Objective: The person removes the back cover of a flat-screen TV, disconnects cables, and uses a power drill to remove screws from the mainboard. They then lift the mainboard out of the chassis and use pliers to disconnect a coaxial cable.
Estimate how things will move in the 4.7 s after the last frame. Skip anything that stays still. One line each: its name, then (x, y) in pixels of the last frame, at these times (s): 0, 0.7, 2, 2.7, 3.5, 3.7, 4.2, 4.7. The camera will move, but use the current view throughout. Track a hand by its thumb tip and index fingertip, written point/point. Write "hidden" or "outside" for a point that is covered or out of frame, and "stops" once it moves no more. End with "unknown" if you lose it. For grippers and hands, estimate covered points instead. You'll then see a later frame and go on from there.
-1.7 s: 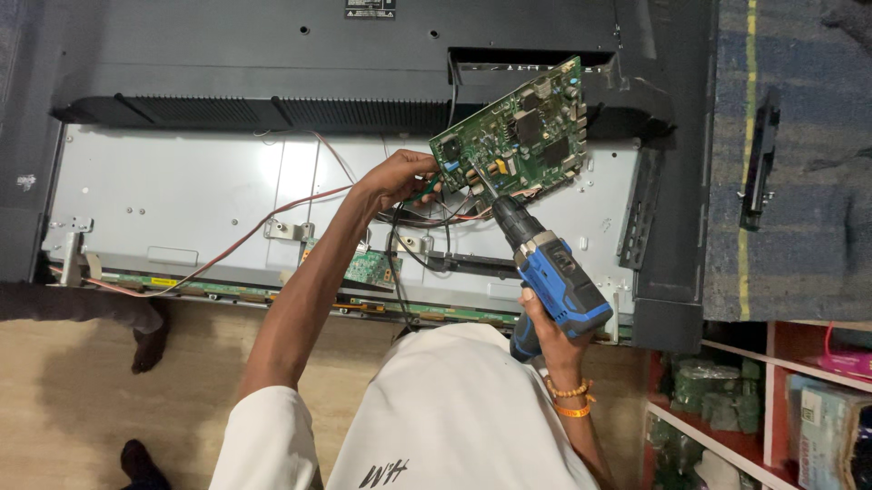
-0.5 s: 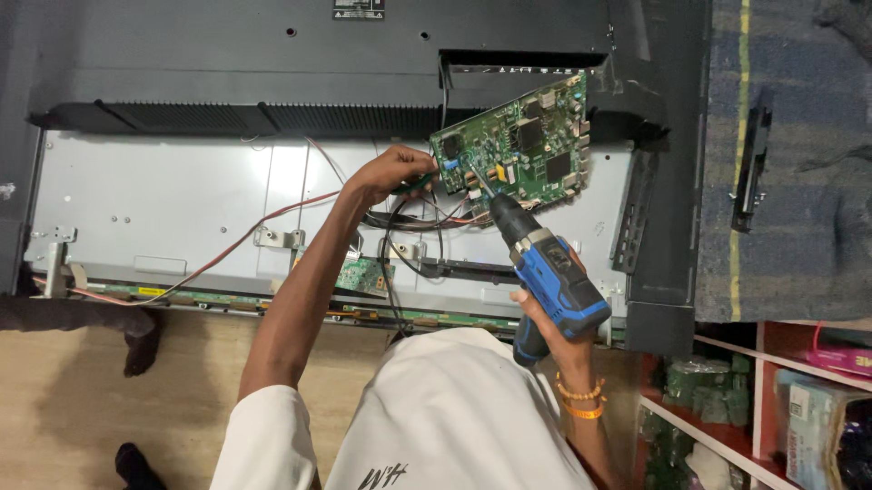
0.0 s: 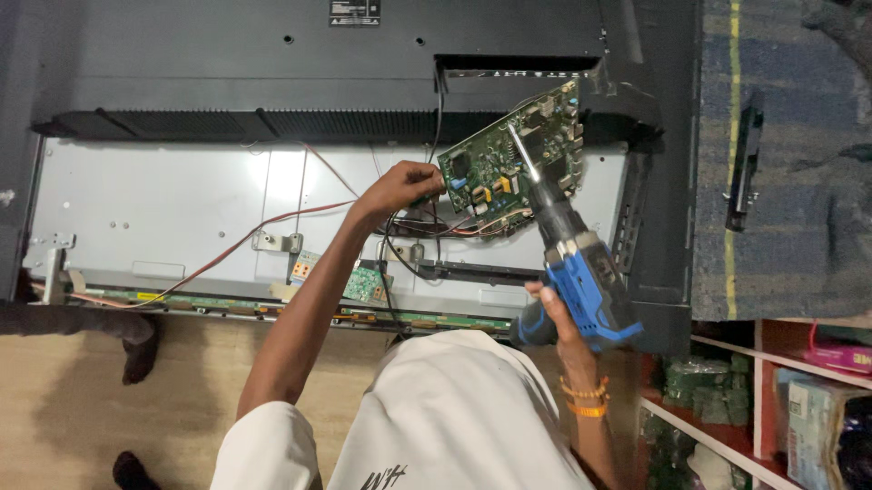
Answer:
green TV mainboard: (515, 163) (559, 183) (568, 218) (570, 218) (578, 218) (581, 211) (544, 189) (526, 166)
blue and black cordless drill: (583, 275) (546, 248) (594, 274) (600, 270) (596, 266) (585, 249) (608, 309) (578, 295)
green-handled pliers: (432, 206) (459, 237) (455, 236) (465, 241) (470, 242) (474, 237) (462, 220) (452, 205)
left hand: (443, 184)/(437, 197) (473, 248)/(461, 232) (473, 240)/(472, 242) (482, 248)/(480, 245) (488, 243)/(480, 243) (487, 236)/(479, 241) (469, 211)/(469, 224) (454, 188)/(454, 196)
right hand: (545, 289)/(550, 269) (522, 274)/(548, 207) (566, 299)/(595, 234) (566, 297)/(593, 234) (563, 293)/(587, 229) (554, 275)/(580, 214) (573, 326)/(615, 269) (552, 314)/(586, 264)

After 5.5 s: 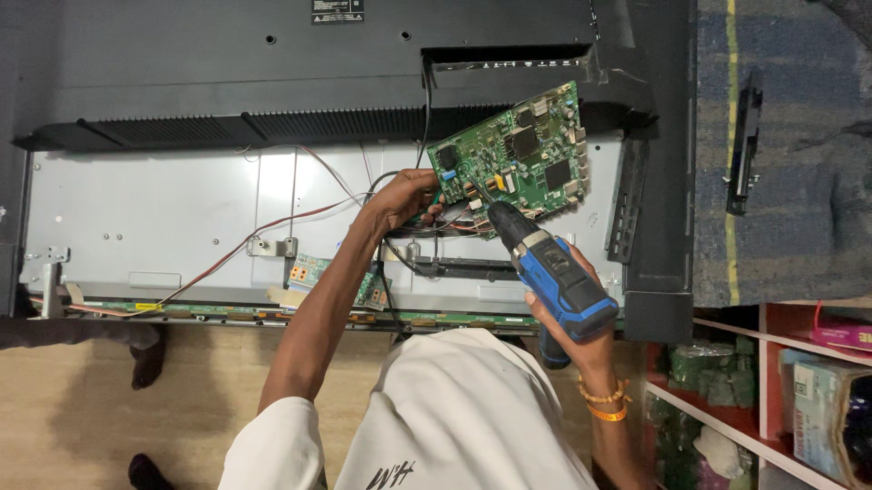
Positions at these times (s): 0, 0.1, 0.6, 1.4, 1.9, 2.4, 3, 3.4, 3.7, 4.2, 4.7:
green TV mainboard: (512, 159) (512, 159) (515, 164) (517, 168) (528, 176) (528, 180) (505, 196) stops
blue and black cordless drill: (559, 279) (560, 279) (560, 279) (558, 281) (560, 277) (583, 302) (749, 301) (757, 251) (754, 239) stops
green-handled pliers: (437, 199) (437, 199) (436, 203) (439, 202) (438, 200) (438, 190) (414, 197) (508, 242) (577, 254) (736, 197) (776, 177)
left hand: (441, 176)/(442, 189) (441, 175)/(442, 188) (440, 174)/(439, 188) (443, 185)/(434, 195) (448, 185)/(445, 201) (443, 174)/(445, 190) (411, 173)/(418, 184) (492, 218)/(504, 225) (561, 226)/(574, 225) (588, 263)/(594, 257) (431, 208)/(427, 203)
right hand: (528, 297)/(564, 246) (529, 297)/(567, 246) (530, 297)/(568, 246) (534, 302)/(562, 239) (534, 298)/(563, 234) (550, 326)/(590, 267) (716, 301)/(793, 279) (760, 272)/(782, 216) (692, 258)/(700, 238) (702, 214)/(731, 190) (702, 174)/(706, 164)

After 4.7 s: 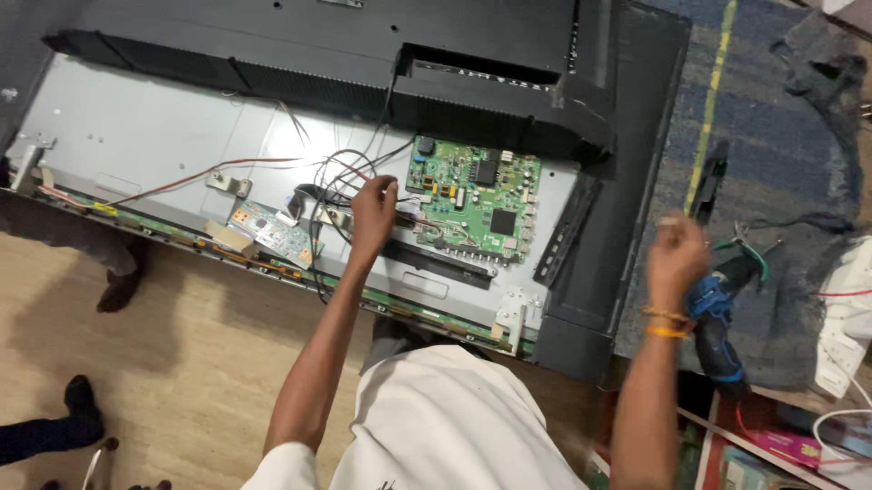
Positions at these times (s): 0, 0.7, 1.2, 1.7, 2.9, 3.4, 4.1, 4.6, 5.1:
green TV mainboard: (471, 197) (479, 193) (462, 213) (456, 260) (470, 179) (473, 220) (426, 208) stops
left hand: (393, 181)/(394, 177) (409, 155)/(410, 161) (378, 186)/(381, 180) (362, 241)/(369, 226) (394, 145)/(398, 152) (409, 160)/(413, 169) (373, 152)/(389, 167) stops
right hand: (669, 223)/(676, 215) (539, 210)/(548, 196) (549, 249)/(561, 232) (536, 295)/(534, 289) (544, 192)/(555, 175) (536, 243)/(547, 230) (463, 256)/(475, 232) (466, 274)/(478, 252) (467, 264)/(475, 234)

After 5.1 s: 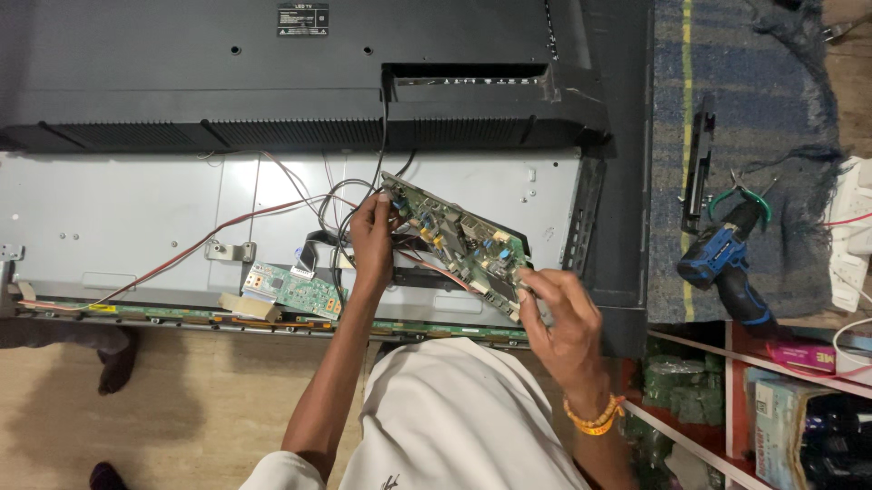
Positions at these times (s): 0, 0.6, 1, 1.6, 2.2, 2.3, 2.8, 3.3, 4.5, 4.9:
right hand: (520, 292)/(527, 266) (531, 299)/(520, 266) (535, 308)/(512, 276) (528, 314)/(508, 289) (528, 308)/(505, 283) (528, 309)/(505, 282) (526, 307)/(502, 281) (527, 298)/(514, 267) (534, 271)/(531, 244) (534, 272)/(530, 245)

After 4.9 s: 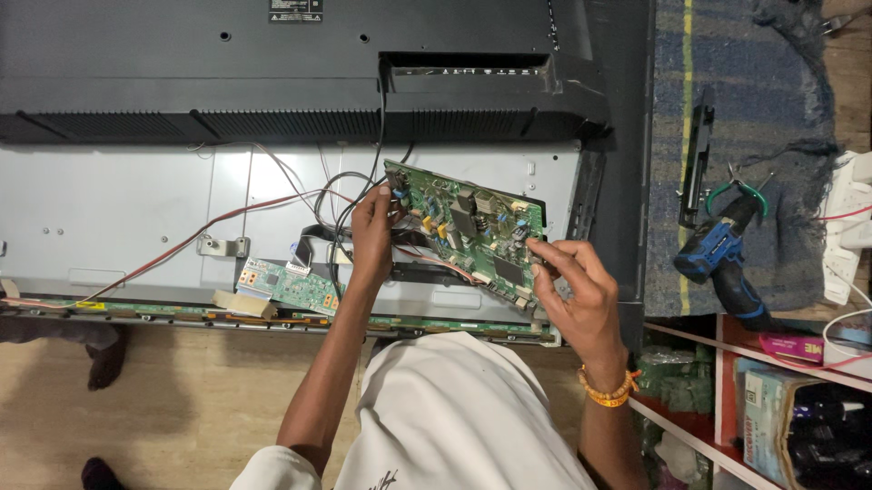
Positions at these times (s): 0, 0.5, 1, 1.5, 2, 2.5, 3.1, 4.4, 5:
green TV mainboard: (467, 231) (466, 231) (465, 231) (469, 228) (452, 211) (415, 240) (425, 240) (466, 188) (463, 200)
left hand: (384, 188)/(405, 194) (385, 188)/(404, 192) (384, 190)/(403, 191) (387, 190)/(404, 189) (343, 182)/(383, 180) (302, 178)/(351, 184) (329, 175)/(358, 182) (369, 147)/(393, 171) (474, 136)/(481, 161)
right hand: (536, 266)/(533, 240) (534, 266)/(533, 241) (533, 268)/(552, 228) (536, 262)/(545, 234) (521, 249)/(520, 222) (458, 308)/(437, 293) (462, 307)/(452, 296) (544, 174)/(546, 157) (531, 175)/(530, 161)

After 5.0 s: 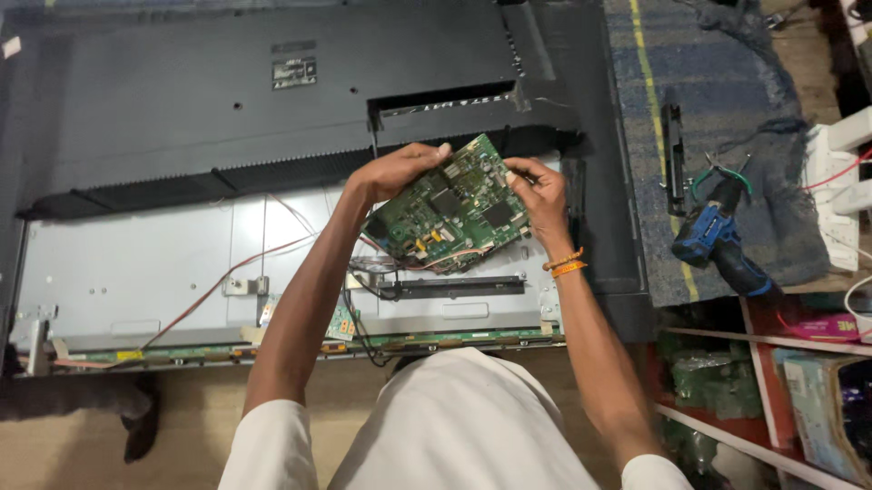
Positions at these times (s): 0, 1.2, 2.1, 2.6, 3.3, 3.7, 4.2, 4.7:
green-handled pliers: (715, 170) hidden (708, 166) (491, 298) (470, 343) (460, 399) (486, 273) (479, 226)
left hand: (448, 148)/(460, 171) (461, 152)/(438, 175) (459, 145)/(454, 173) (459, 168)/(444, 170) (461, 162)/(455, 180) (461, 170)/(448, 177) (462, 173)/(454, 182) (462, 176)/(446, 175)
right hand: (509, 176)/(505, 164) (691, 162)/(722, 141) (727, 191)/(726, 186) (505, 300)/(475, 279) (482, 346)/(462, 331) (467, 401)/(434, 395) (477, 282)/(476, 267) (474, 237)/(487, 215)

